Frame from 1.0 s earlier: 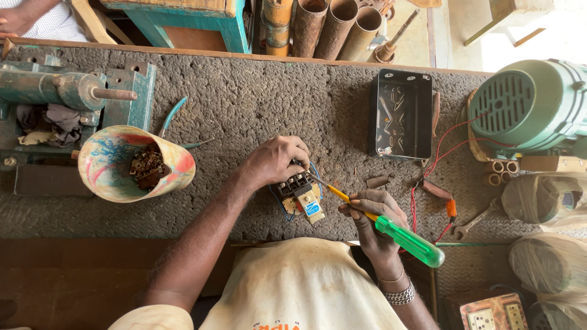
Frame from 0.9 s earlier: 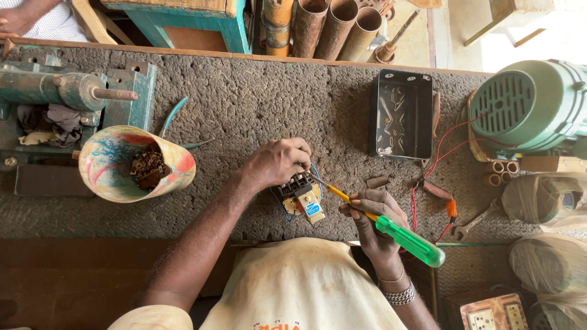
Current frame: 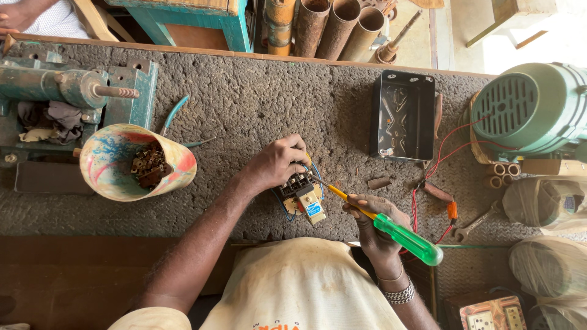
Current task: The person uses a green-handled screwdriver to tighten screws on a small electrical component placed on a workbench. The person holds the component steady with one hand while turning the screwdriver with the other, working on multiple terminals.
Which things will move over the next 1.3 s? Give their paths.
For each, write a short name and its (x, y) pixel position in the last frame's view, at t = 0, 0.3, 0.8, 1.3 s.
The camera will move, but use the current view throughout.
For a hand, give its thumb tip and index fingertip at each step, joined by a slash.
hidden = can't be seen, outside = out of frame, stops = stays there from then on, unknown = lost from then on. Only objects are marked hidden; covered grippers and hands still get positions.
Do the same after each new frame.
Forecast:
green-handled screwdriver: (383, 224) (384, 225) (378, 234) (372, 234)
right hand: (352, 209)/(358, 201) (352, 209)/(358, 202) (339, 211)/(360, 210) (334, 209)/(347, 206)

